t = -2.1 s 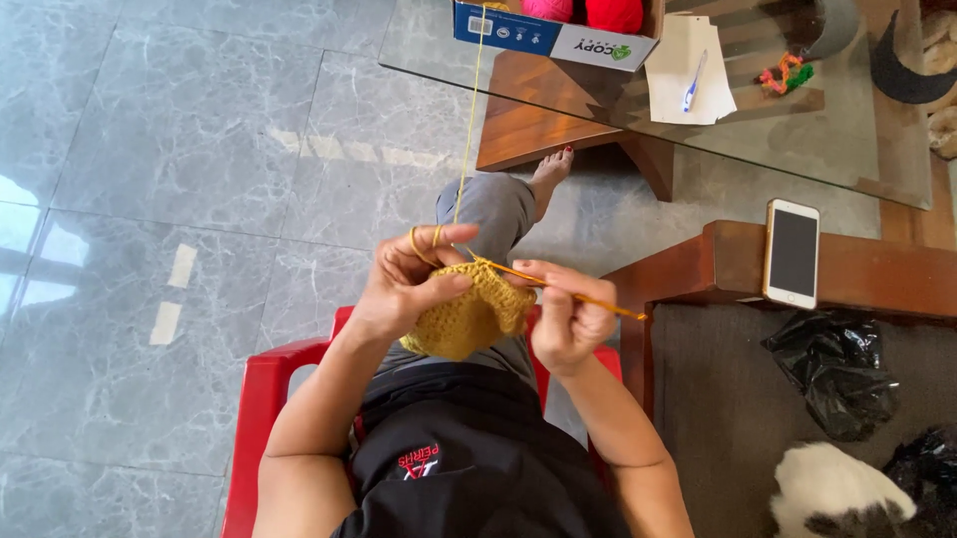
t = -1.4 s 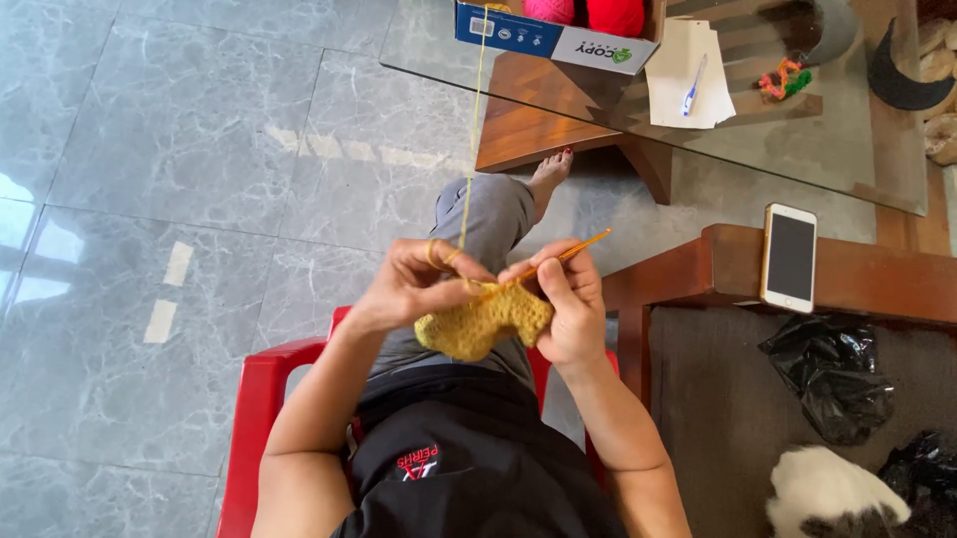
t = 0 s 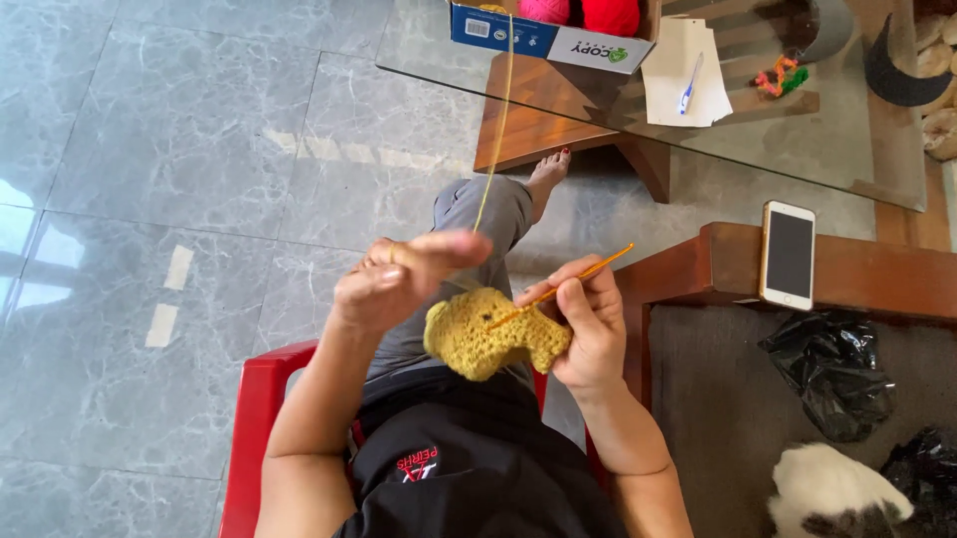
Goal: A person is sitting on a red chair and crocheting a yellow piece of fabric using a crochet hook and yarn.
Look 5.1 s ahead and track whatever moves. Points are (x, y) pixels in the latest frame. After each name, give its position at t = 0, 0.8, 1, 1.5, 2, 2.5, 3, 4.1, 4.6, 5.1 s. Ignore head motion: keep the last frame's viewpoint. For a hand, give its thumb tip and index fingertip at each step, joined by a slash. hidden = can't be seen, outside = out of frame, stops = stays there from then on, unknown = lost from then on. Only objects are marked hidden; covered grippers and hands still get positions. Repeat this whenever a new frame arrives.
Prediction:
yellow crocheted piece with working yarn: (490, 333) (477, 317) (472, 322) (475, 321) (481, 311) (482, 327) (474, 320) (471, 319) (484, 324) (491, 323)
orange crochet hook: (561, 285) (525, 279) (543, 293) (559, 282) (547, 294) (565, 267) (560, 305) (557, 273) (546, 280) (561, 287)
left hand: (462, 295)/(441, 258) (497, 291)/(437, 183) (484, 291)/(450, 182) (480, 286)/(467, 198) (485, 298)/(472, 220) (475, 302)/(478, 230) (472, 295)/(468, 231) (486, 302)/(485, 264) (467, 262)/(464, 232) (506, 296)/(457, 182)
right hand: (572, 283)/(557, 282) (516, 280)/(516, 270) (533, 291)/(532, 283) (559, 282)/(555, 277) (542, 284)/(533, 296) (576, 262)/(569, 261) (537, 289)/(521, 297) (552, 270)/(546, 271) (544, 276)/(535, 281) (550, 286)/(548, 281)

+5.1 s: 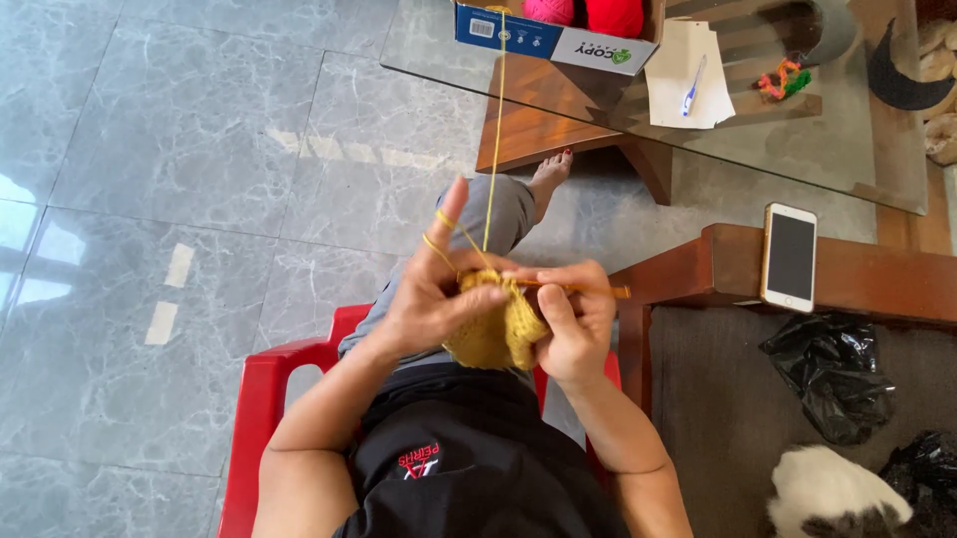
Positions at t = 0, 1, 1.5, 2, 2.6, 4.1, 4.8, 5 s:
orange crochet hook: (562, 287) (562, 278) (552, 290) (551, 286) (564, 281) (534, 292) (563, 260) (575, 269)
left hand: (507, 296)/(459, 181) (476, 285)/(474, 225) (500, 286)/(481, 213) (476, 285)/(477, 217) (489, 305)/(491, 248) (495, 288)/(464, 189) (483, 292)/(485, 226) (485, 292)/(480, 225)
right hand: (552, 286)/(550, 281) (569, 277)/(563, 273) (536, 282)/(537, 282) (542, 285)/(543, 279) (563, 280)/(559, 279) (520, 280)/(524, 285) (565, 258)/(560, 256) (568, 266)/(570, 265)

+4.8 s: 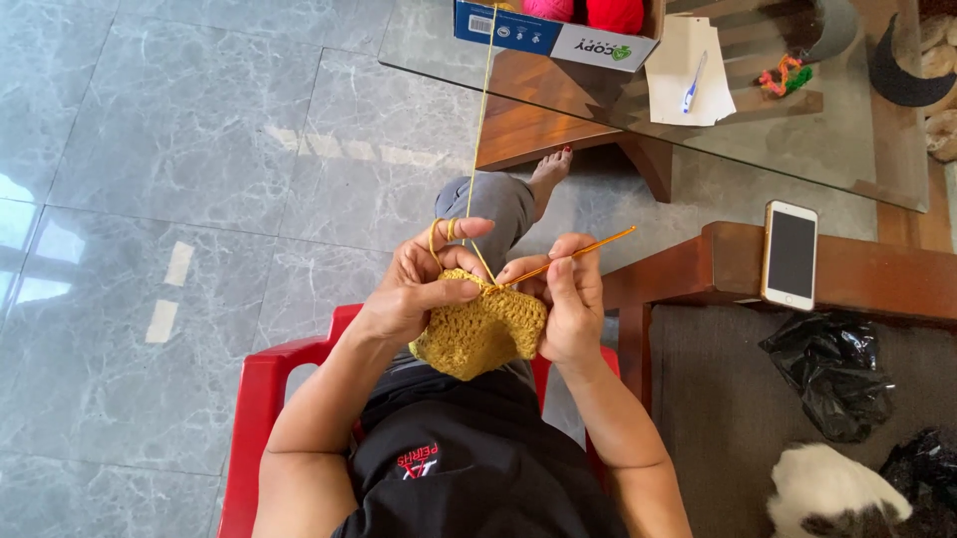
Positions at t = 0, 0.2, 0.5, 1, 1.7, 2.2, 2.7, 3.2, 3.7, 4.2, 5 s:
yellow crocheted piece with working yarn: (477, 329) (478, 324) (473, 305) (466, 313) (489, 329) (482, 341) (486, 304) (467, 318) (485, 309) (456, 320) (484, 328)
orange crochet hook: (562, 259) (575, 268) (531, 322) (563, 308) (569, 280) (573, 290) (522, 303) (579, 283) (524, 299) (558, 302) (554, 278)
left hand: (482, 291)/(484, 224) (484, 291)/(478, 223) (474, 269)/(460, 212) (470, 279)/(463, 234) (468, 248)/(467, 221) (442, 356)/(490, 215) (504, 306)/(472, 199) (481, 294)/(486, 237) (501, 289)/(478, 208) (453, 287)/(476, 238) (465, 268)/(470, 251)
right hand: (564, 257)/(559, 255) (567, 264)/(569, 264) (507, 308)/(507, 309) (544, 299)/(542, 299) (555, 283)/(554, 283) (550, 295)/(551, 289) (502, 300)/(504, 302) (571, 286)/(570, 283) (510, 292)/(509, 292) (540, 300)/(543, 295) (542, 281)/(542, 279)

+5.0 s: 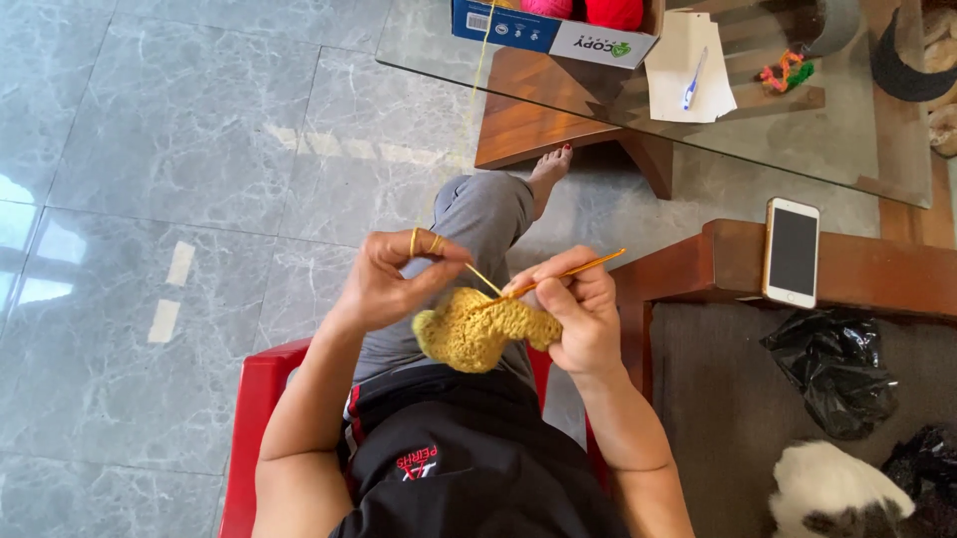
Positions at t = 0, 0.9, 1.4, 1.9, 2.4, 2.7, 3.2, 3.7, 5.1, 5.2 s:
yellow crocheted piece with working yarn: (481, 329) (485, 367) (491, 300) (475, 331) (472, 318) (464, 332) (467, 319) (455, 330) (456, 322) (464, 322)
orange crochet hook: (552, 278) (554, 322) (558, 305) (566, 272) (526, 280) (551, 262) (557, 304) (558, 328) (561, 295) (541, 295)
left hand: (463, 268)/(467, 251) (405, 362)/(450, 197) (501, 301)/(458, 181) (496, 297)/(464, 182) (493, 304)/(454, 192) (474, 305)/(454, 191) (473, 287)/(443, 197) (472, 299)/(455, 203) (477, 289)/(466, 214) (493, 295)/(472, 208)
right hand: (540, 281)/(539, 279) (553, 329)/(552, 323) (533, 293)/(532, 294) (560, 271)/(564, 271) (519, 278)/(512, 288) (551, 264)/(548, 263) (528, 291)/(526, 294) (531, 311)/(504, 302) (557, 295)/(547, 291) (528, 290)/(525, 286)

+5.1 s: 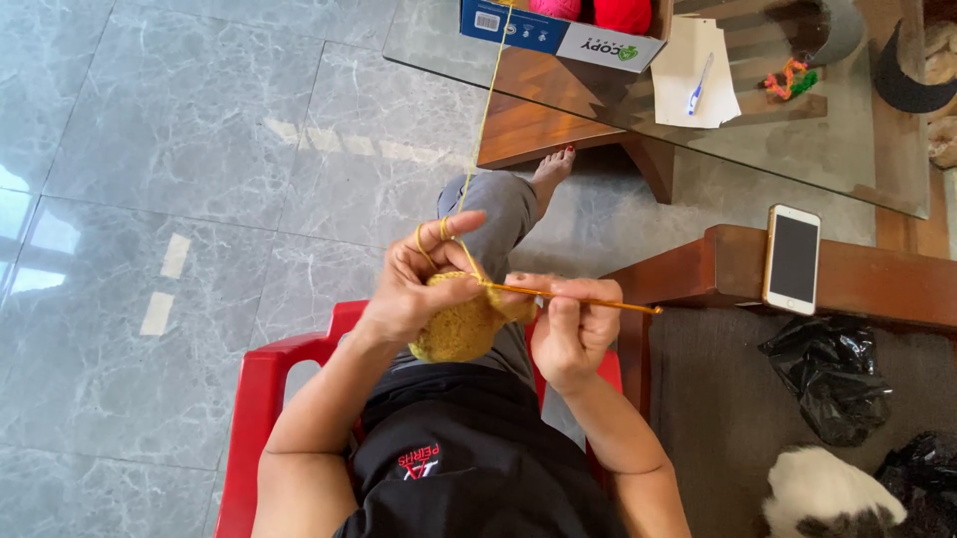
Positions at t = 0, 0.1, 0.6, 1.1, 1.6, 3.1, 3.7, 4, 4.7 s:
yellow crocheted piece with working yarn: (464, 321) (472, 321) (460, 322) (459, 329) (464, 327) (487, 305) (476, 317) (484, 308) (476, 317)
orange crochet hook: (571, 297) (551, 296) (558, 308) (576, 314) (566, 279) (549, 285) (573, 261) (518, 299) (543, 287)
left hand: (485, 288)/(476, 214) (501, 295)/(482, 207) (469, 292)/(480, 211) (486, 317)/(496, 232) (495, 302)/(490, 226) (495, 279)/(478, 197) (478, 279)/(471, 216) (490, 284)/(477, 218) (502, 287)/(497, 243)
right hand: (567, 297)/(556, 293) (538, 291)/(535, 287) (543, 306)/(538, 297) (565, 311)/(559, 307) (559, 279)/(551, 277) (533, 274)/(527, 277) (561, 260)/(568, 265) (503, 295)/(507, 299) (520, 277)/(532, 282)

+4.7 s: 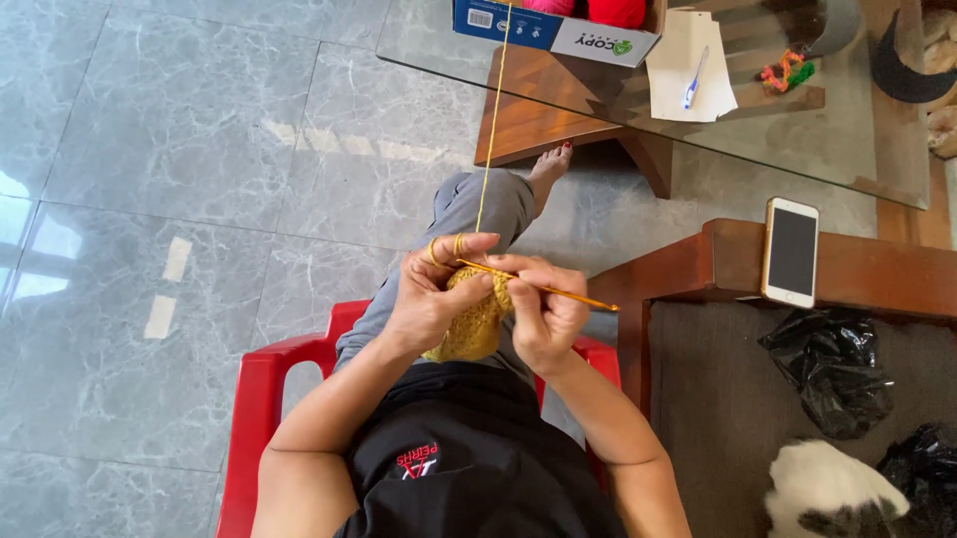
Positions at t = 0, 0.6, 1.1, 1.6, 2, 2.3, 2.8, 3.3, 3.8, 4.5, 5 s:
yellow crocheted piece with working yarn: (471, 315) (487, 329) (486, 301) (470, 311) (483, 310) (472, 313) (457, 319) (466, 308) (359, 280) (372, 265) (396, 276)
orange crochet hook: (537, 284) (565, 285) (530, 283) (578, 290) (530, 294) (531, 296) (567, 297) (516, 263) (308, 216) (341, 210) (380, 227)
left hand: (497, 285)/(491, 241) (467, 341)/(474, 198) (505, 293)/(467, 183) (481, 286)/(465, 202) (507, 290)/(475, 205) (496, 296)/(476, 198) (459, 294)/(477, 237) (464, 274)/(471, 254) (281, 250)/(284, 250) (305, 236)/(303, 233) (338, 245)/(335, 236)
right hand: (514, 275)/(526, 279) (543, 290)/(554, 284) (511, 285)/(515, 285) (570, 290)/(574, 289) (508, 286)/(518, 286) (510, 294)/(512, 292) (557, 297)/(559, 299) (484, 268)/(490, 257) (692, 130)/(697, 139) (741, 159)/(774, 169) (644, 458)/(613, 479)

